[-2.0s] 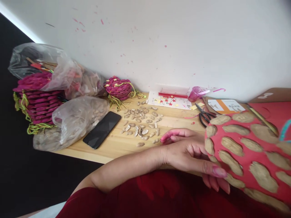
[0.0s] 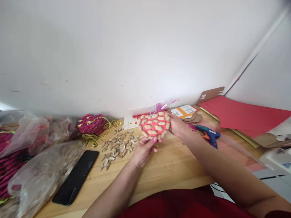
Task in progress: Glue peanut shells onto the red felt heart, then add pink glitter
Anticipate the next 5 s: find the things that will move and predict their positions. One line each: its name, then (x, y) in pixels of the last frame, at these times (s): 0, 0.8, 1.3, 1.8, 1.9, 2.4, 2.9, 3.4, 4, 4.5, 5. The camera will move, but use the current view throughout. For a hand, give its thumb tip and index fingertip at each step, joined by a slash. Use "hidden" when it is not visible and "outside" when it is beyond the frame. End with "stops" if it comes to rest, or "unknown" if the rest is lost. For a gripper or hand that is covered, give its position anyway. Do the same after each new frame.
red heart with peanut shells: (155, 125) (145, 119) stops
white applicator with pink tip: (164, 106) (162, 106) (160, 105) (160, 105) (161, 105) (160, 97) (153, 102) stops
left hand: (158, 138)/(158, 139) (150, 126)/(149, 131) (151, 126)/(149, 130) (148, 124)/(149, 131) (148, 124)/(149, 131) (149, 125)/(149, 133) stops
right hand: (162, 110)/(159, 113) (161, 106)/(162, 105) (160, 104)/(159, 104) (160, 105)/(160, 106) (160, 104)/(161, 105) (161, 95)/(160, 96) (155, 99)/(154, 101) stops

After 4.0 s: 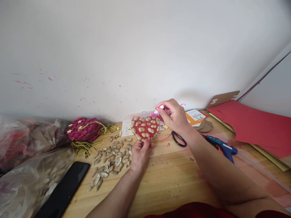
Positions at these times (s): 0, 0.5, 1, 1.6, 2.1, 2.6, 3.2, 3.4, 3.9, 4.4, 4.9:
white applicator with pink tip: (156, 111) (157, 112) (158, 110) (160, 109) stops
right hand: (158, 108)/(157, 110) (159, 109)/(157, 111) (160, 107)/(159, 109) (163, 105)/(161, 107) (164, 103)/(163, 105) stops

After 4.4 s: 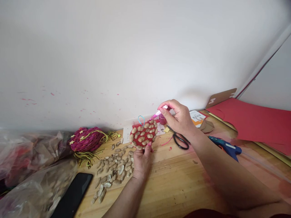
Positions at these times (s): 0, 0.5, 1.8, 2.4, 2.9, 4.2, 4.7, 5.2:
left hand: (151, 142)/(152, 152) (150, 142)/(152, 152) (149, 142)/(146, 151) (149, 142)/(144, 151) (149, 142)/(144, 151) (151, 142)/(149, 154) (151, 141)/(148, 153) (149, 141)/(147, 152)
right hand: (161, 108)/(160, 110) (161, 108)/(160, 110) (162, 106)/(161, 108) (163, 105)/(162, 108) (165, 104)/(164, 107) (165, 104)/(164, 107) (164, 105)/(162, 108) (162, 106)/(161, 109)

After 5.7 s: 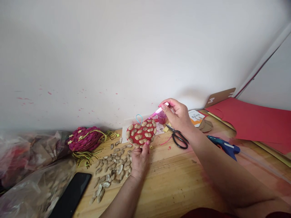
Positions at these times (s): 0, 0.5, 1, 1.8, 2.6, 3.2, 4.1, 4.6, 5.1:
white applicator with pink tip: (159, 110) (160, 110) (161, 110) (158, 113) (156, 116) (154, 119) (153, 120) (168, 109) (164, 113)
right hand: (162, 104)/(160, 107) (162, 104)/(161, 107) (163, 103)/(161, 106) (159, 107)/(158, 110) (156, 113)/(156, 115) (154, 116)/(154, 118) (154, 118)/(153, 120) (167, 106)/(167, 107) (163, 112)/(164, 112)

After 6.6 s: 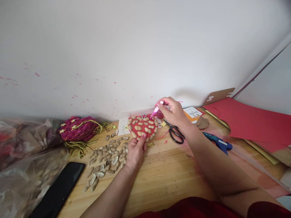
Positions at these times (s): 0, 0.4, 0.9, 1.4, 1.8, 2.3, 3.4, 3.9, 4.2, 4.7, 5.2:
white applicator with pink tip: (156, 110) (158, 108) (159, 107) (160, 107) (161, 107) (161, 107) (162, 106) (162, 106) (162, 106) (161, 106) (157, 110)
left hand: (147, 133)/(142, 144) (147, 133)/(142, 144) (147, 134)/(142, 144) (147, 134)/(142, 145) (147, 134)/(141, 144) (146, 134)/(142, 143) (145, 134)/(140, 143) (145, 133)/(138, 142) stops
right hand: (158, 104)/(157, 107) (159, 103)/(158, 105) (161, 100)/(160, 104) (162, 100)/(160, 104) (163, 99)/(162, 103) (163, 99)/(162, 103) (164, 98)/(163, 103) (163, 99)/(163, 104) (164, 98)/(162, 103) (163, 98)/(162, 104) (158, 104)/(157, 107)

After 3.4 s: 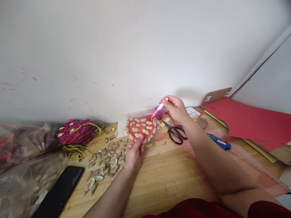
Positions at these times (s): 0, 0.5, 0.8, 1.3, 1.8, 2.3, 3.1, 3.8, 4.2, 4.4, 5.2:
white applicator with pink tip: (160, 108) (160, 108) (160, 108) (159, 108) (155, 111) (154, 113) (151, 115) (151, 117) (152, 116) (157, 108) (162, 109)
left hand: (144, 135)/(139, 145) (143, 135)/(137, 144) (143, 135)/(136, 143) (143, 135)/(136, 143) (142, 135)/(136, 142) (142, 135)/(136, 142) (143, 135)/(136, 143) (142, 135)/(137, 142) (142, 135)/(137, 142) (143, 135)/(138, 142) (147, 136)/(145, 149)
right hand: (162, 99)/(161, 104) (161, 100)/(160, 105) (162, 99)/(160, 104) (161, 100)/(160, 105) (156, 106)/(155, 109) (154, 108)/(154, 111) (151, 112)/(151, 115) (150, 115)/(150, 118) (151, 114)/(150, 117) (159, 105)/(157, 106) (161, 107)/(162, 107)

